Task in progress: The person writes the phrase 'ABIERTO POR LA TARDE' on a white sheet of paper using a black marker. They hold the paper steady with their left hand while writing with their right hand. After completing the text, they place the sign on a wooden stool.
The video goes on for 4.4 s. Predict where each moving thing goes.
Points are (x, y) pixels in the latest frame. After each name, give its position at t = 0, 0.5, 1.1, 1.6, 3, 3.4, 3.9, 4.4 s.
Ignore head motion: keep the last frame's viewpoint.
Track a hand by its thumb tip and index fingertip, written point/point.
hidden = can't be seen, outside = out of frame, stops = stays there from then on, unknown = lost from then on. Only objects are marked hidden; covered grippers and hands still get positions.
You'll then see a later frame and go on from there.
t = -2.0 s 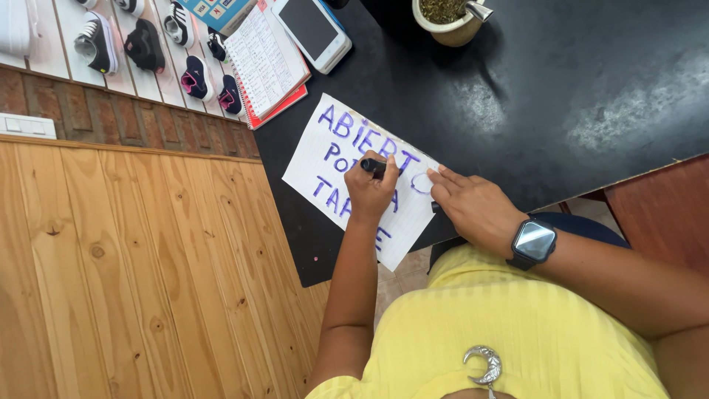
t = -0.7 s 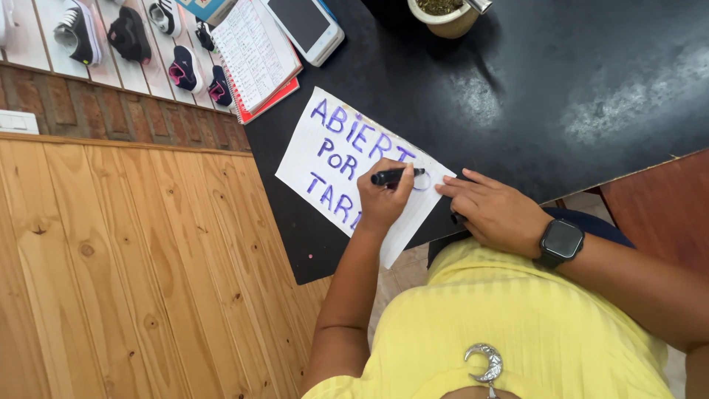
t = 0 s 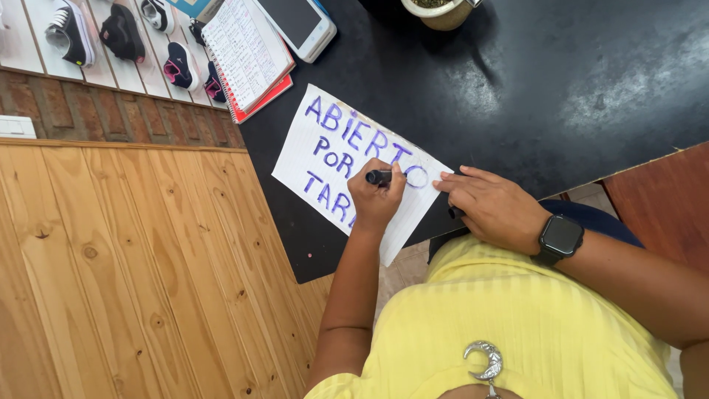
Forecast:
black marker: (382, 177) (382, 180) (396, 177) (402, 185) (263, 207) (241, 225) (314, 268) (329, 263)
black marker cap: (454, 212) (455, 212) (454, 212) (454, 210) (457, 208) (460, 203) (374, 274) (396, 266)
left hand: (394, 164)/(392, 176) (394, 168)/(393, 182) (409, 164)/(408, 169) (416, 171)/(413, 181) (259, 195)/(277, 201) (246, 220)/(242, 214) (293, 259)/(328, 258) (338, 258)/(339, 254)
right hand: (459, 212)/(457, 207) (461, 213)/(457, 208) (460, 212)/(457, 207) (461, 213)/(457, 206) (464, 208)/(455, 201) (446, 210)/(452, 192) (365, 283)/(370, 267) (383, 269)/(396, 260)

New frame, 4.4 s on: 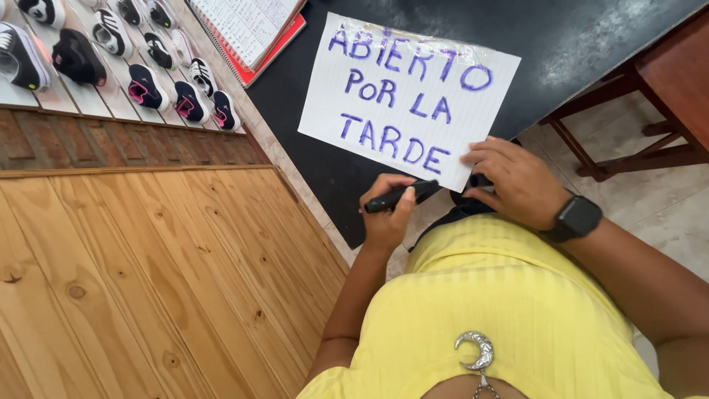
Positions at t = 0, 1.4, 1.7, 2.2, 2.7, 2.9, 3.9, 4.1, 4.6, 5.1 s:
black marker: (399, 196) (407, 164) (406, 167) (403, 165) (409, 167) (411, 167) (414, 172) stops
black marker cap: (477, 181) (471, 161) stops
left hand: (410, 187)/(409, 182) (423, 151)/(419, 150) (421, 150)/(417, 152) (419, 148)/(413, 150) (423, 153)/(419, 154) (425, 152)/(421, 153) (430, 156)/(424, 157) stops
right hand: (462, 190)/(477, 172) (461, 171)/(470, 158) stops

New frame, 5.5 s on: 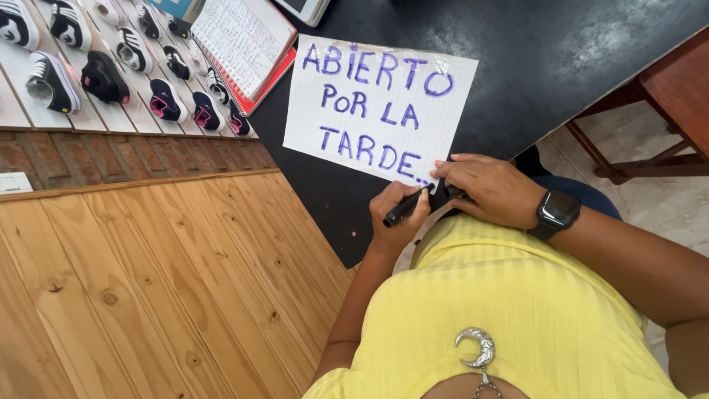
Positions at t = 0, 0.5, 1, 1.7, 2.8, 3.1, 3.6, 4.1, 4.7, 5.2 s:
white paper sign with purple lettering: (377, 113) (377, 113) (377, 113) (377, 113) (378, 109) (397, 135) outside outside outside outside
black marker: (407, 206) (407, 204) (313, 221) (384, 240) (307, 149) (266, 178) (306, 174) (425, 152) (465, 100) (495, 69)
black marker cap: (453, 192) (453, 191) (469, 184) (423, 232) (297, 126) (249, 152) (294, 147) (414, 119) (454, 61) (484, 28)
left hand: (424, 190)/(418, 191) (422, 188)/(417, 188) (305, 226)/(315, 200) (377, 229)/(401, 228) (326, 155)/(314, 136) (277, 168)/(267, 156) (317, 171)/(308, 160) (434, 144)/(428, 132) (475, 96)/(469, 79) (506, 70)/(502, 49)
right hand: (446, 203)/(455, 186) (446, 202)/(454, 185) (464, 194)/(461, 179) (416, 246)/(414, 228) (376, 46)/(385, 44) (411, 75)/(412, 71) outside outside outside outside

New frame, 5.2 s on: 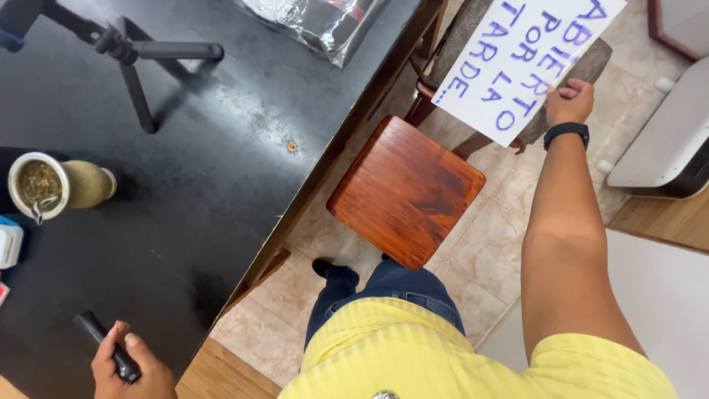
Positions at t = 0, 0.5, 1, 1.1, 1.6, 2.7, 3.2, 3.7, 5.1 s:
white paper sign with purple lettering: (527, 55) (524, 53) (523, 55) (521, 54) (518, 51) hidden outside outside hidden
black marker: (110, 348) (114, 360) (120, 354) (122, 352) (122, 358) (119, 365) (121, 376) (52, 395) outside
black marker cap: (89, 326) (94, 337) (101, 330) (101, 328) (101, 335) (95, 345) (98, 355) (39, 373) outside
left hand: (126, 339)/(115, 328) (130, 350)/(120, 337) (137, 344)/(127, 331) (137, 343)/(128, 330) (135, 348)/(127, 336) (129, 354)/(121, 347) (137, 364)/(127, 350) outside/(42, 381) outside
right hand: (552, 85)/(569, 82) (549, 89)/(560, 87) (531, 95)/(550, 98) (530, 96)/(545, 99) (530, 95)/(558, 84) unknown

